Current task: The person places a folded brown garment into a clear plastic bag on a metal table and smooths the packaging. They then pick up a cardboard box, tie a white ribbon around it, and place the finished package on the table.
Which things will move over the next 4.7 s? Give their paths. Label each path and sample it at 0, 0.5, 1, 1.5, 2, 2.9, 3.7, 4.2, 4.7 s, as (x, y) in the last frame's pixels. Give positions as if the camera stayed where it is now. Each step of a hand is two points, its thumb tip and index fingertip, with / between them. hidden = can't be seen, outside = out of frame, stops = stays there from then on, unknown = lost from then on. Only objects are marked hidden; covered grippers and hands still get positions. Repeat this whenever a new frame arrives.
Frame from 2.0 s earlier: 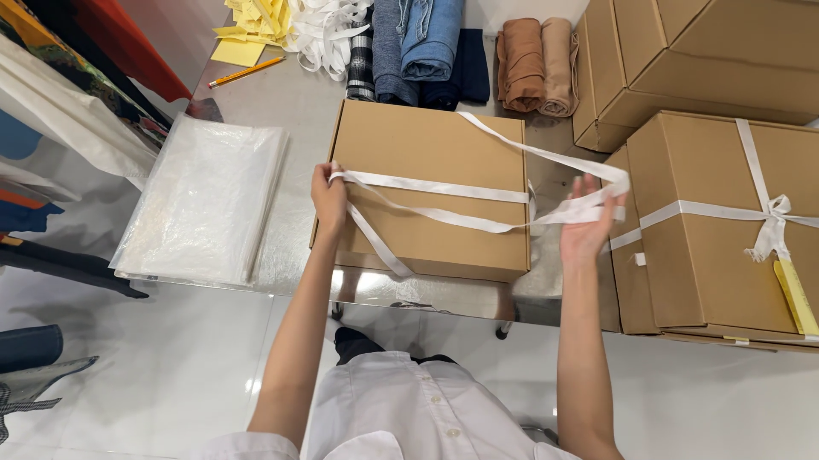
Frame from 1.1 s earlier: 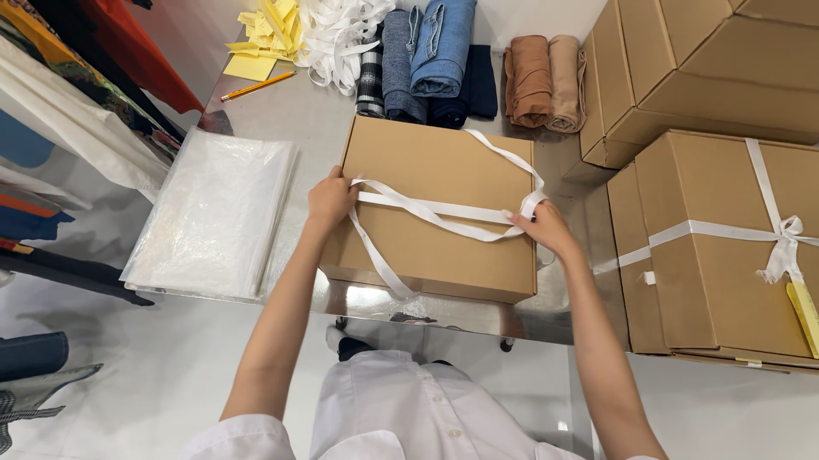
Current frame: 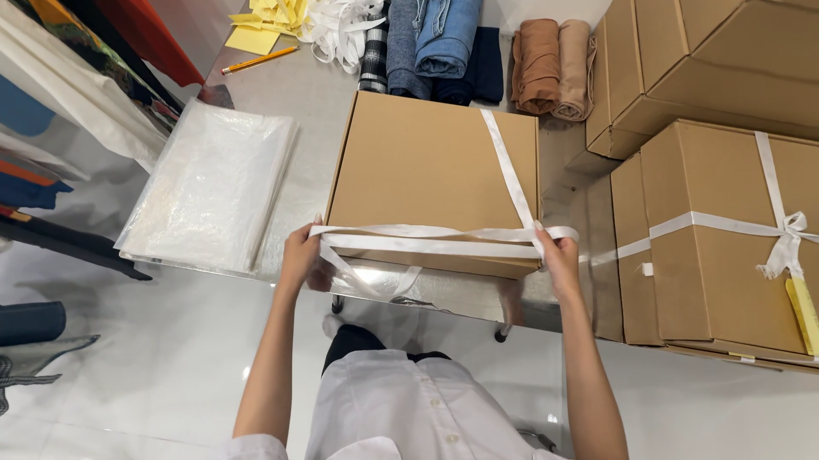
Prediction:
long white ribbon: (448, 240) (454, 262) (455, 285) (426, 293) (431, 297) (417, 326) (403, 341) (400, 317) (403, 331)
flat brown cardboard box: (435, 179) (434, 183) (430, 184) (430, 184) (430, 184) (422, 198) (414, 213) (418, 206) (418, 206)
left hand: (318, 224)/(326, 235) (320, 244)/(334, 253) (353, 271)/(346, 269) (434, 273)/(428, 282) (424, 288)/(422, 294) (415, 335)/(412, 366) (399, 294)/(407, 301) (399, 312)/(411, 300) (405, 326)/(407, 338)
right hand: (536, 228)/(540, 238) (549, 258)/(547, 270) (499, 299)/(503, 310) (393, 321)/(396, 318) (451, 288)/(464, 284) (410, 293)/(405, 293) (410, 335)/(413, 317) (489, 284)/(474, 262) (416, 285)/(410, 290)

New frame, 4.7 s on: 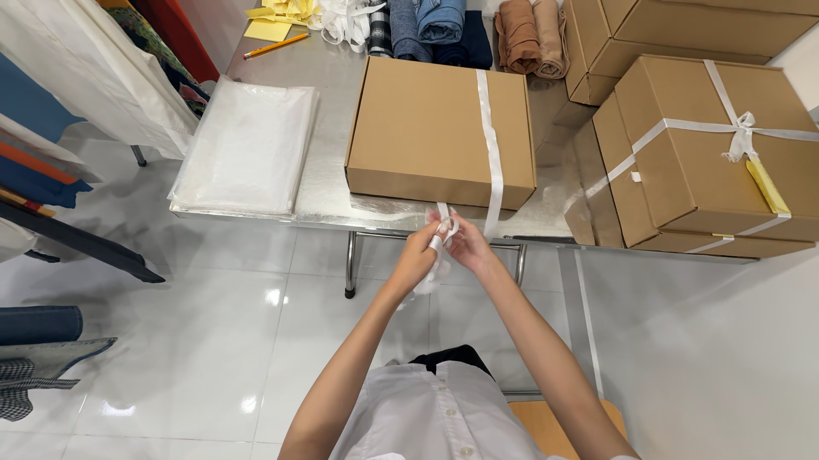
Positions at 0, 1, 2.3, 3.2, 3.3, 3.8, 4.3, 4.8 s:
long white ribbon: (440, 243) (449, 258) (436, 268) (434, 265) (430, 267) (442, 273) (455, 269) (500, 226)
left hand: (445, 229)/(447, 243) (455, 241)/(462, 248) (443, 223)/(447, 230) (443, 216)/(449, 230) (437, 218)/(442, 224) (472, 230)/(469, 251) (444, 245)/(452, 225) (460, 298)/(457, 286)
right hand: (446, 206)/(440, 213) (472, 216)/(476, 215) (443, 248)/(439, 251) (429, 284)/(428, 284) (432, 290)/(434, 290) (432, 258)/(422, 252) (439, 254)/(441, 259) (509, 187)/(509, 206)

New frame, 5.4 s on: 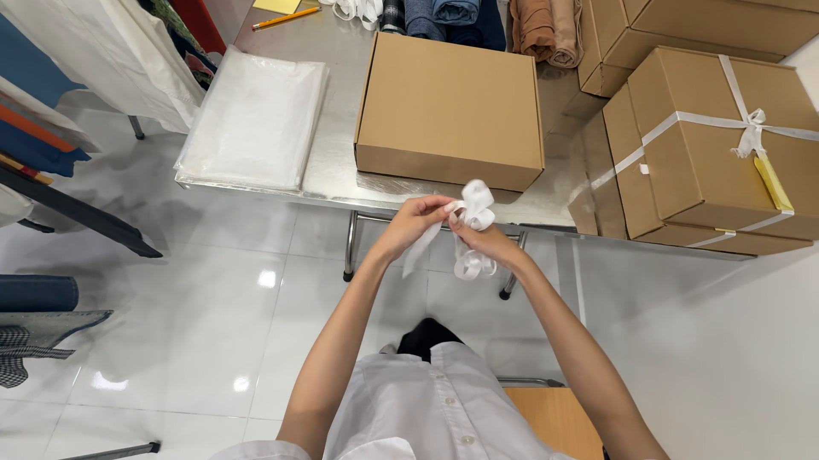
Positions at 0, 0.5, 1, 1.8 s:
long white ribbon: (470, 225) (429, 181) (367, 79) (378, 45)
left hand: (455, 207)/(463, 200) (401, 166)/(394, 148) (312, 87)/(323, 104) outside/(317, 3)
right hand: (448, 217)/(452, 233) (418, 149)/(433, 167) (320, 67)/(348, 69) (363, 23)/(370, 39)

